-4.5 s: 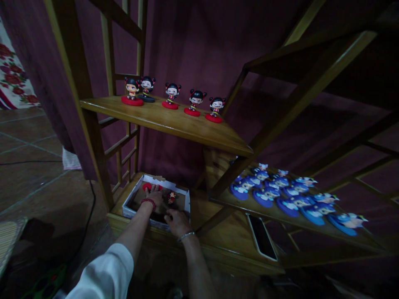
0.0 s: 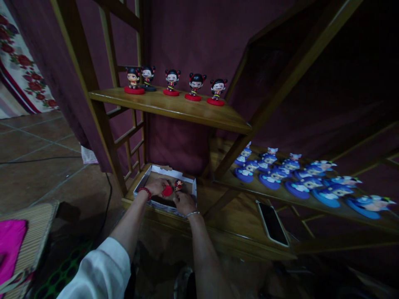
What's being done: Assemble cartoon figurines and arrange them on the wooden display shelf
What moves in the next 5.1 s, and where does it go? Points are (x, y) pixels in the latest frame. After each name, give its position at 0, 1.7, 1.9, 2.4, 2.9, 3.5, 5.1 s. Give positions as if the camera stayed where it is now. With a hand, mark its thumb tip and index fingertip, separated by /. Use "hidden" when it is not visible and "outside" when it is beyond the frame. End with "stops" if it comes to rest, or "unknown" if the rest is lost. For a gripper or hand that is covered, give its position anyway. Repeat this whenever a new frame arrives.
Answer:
round red base: (167, 191) (176, 195) (175, 195) (176, 195) (171, 194) (157, 188) hidden
left hand: (165, 189)/(170, 189) (166, 190)/(168, 189) (166, 191)/(170, 192) (171, 193)/(177, 193) (174, 190)/(172, 191) (157, 185)/(159, 183) unknown
right hand: (175, 199)/(174, 196) (178, 196)/(175, 191) (178, 196)/(175, 192) (180, 196)/(176, 190) (174, 195)/(170, 191) (181, 195)/(178, 189) (175, 196)/(175, 194)

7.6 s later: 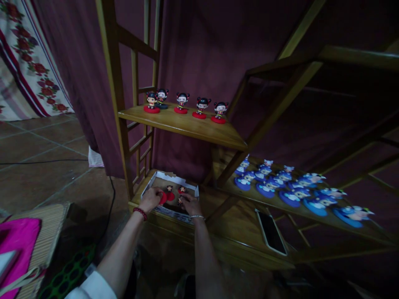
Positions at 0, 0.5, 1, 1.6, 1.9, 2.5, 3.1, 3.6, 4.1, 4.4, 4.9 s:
round red base: hidden (164, 210) (162, 215) (163, 226) (162, 228) (161, 238) (158, 241) (161, 240) (162, 242) (161, 246) (159, 250)
black-haired cartoon figurine: (181, 199) (180, 200) (179, 205) (180, 212) (179, 215) (178, 226) (174, 239) (175, 234) (174, 232) (172, 234) (170, 238)
right hand: (181, 197)/(179, 194) (178, 199)/(179, 194) (177, 205)/(179, 199) (178, 208)/(179, 207) (178, 210)/(176, 212) (177, 218)/(176, 220) (173, 241)/(174, 219) (173, 241)/(176, 219) (172, 239)/(175, 221) (171, 242)/(175, 225) (168, 244)/(171, 229)

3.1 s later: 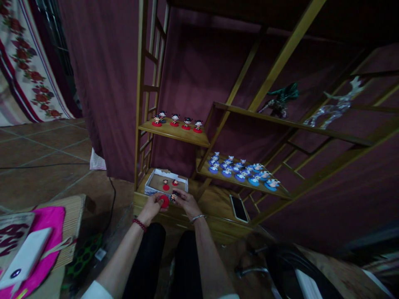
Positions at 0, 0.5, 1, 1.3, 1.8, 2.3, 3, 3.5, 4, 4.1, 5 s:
left hand: (165, 200)/(166, 197) (168, 203)/(168, 196) (172, 201)/(171, 195) (171, 204)/(170, 197) (169, 207)/(168, 200) (167, 211)/(166, 202) stops
right hand: (173, 197)/(173, 189) (174, 198)/(174, 189) (172, 197)/(174, 191) (172, 200)/(173, 194) (170, 202)/(171, 197) (168, 206)/(170, 199) stops

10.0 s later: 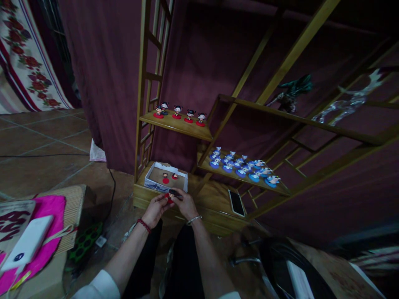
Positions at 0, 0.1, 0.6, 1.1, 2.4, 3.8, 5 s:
round red base: (168, 199) (168, 199) (168, 199) (169, 197) (169, 191) (165, 185) (164, 178)
black-haired cartoon figurine: (173, 194) (173, 194) (172, 193) (172, 191) (171, 186) (169, 181) (167, 173)
left hand: (170, 199)/(170, 195) (170, 198)/(170, 195) (171, 197)/(170, 195) (172, 195)/(171, 192) (169, 190)/(167, 187) (168, 188)/(167, 181) (167, 179)/(166, 174)
right hand: (172, 198)/(170, 190) (172, 198)/(170, 190) (172, 197)/(170, 190) (173, 195)/(171, 188) (170, 194)/(168, 187) (167, 189)/(166, 181) (166, 181)/(166, 174)

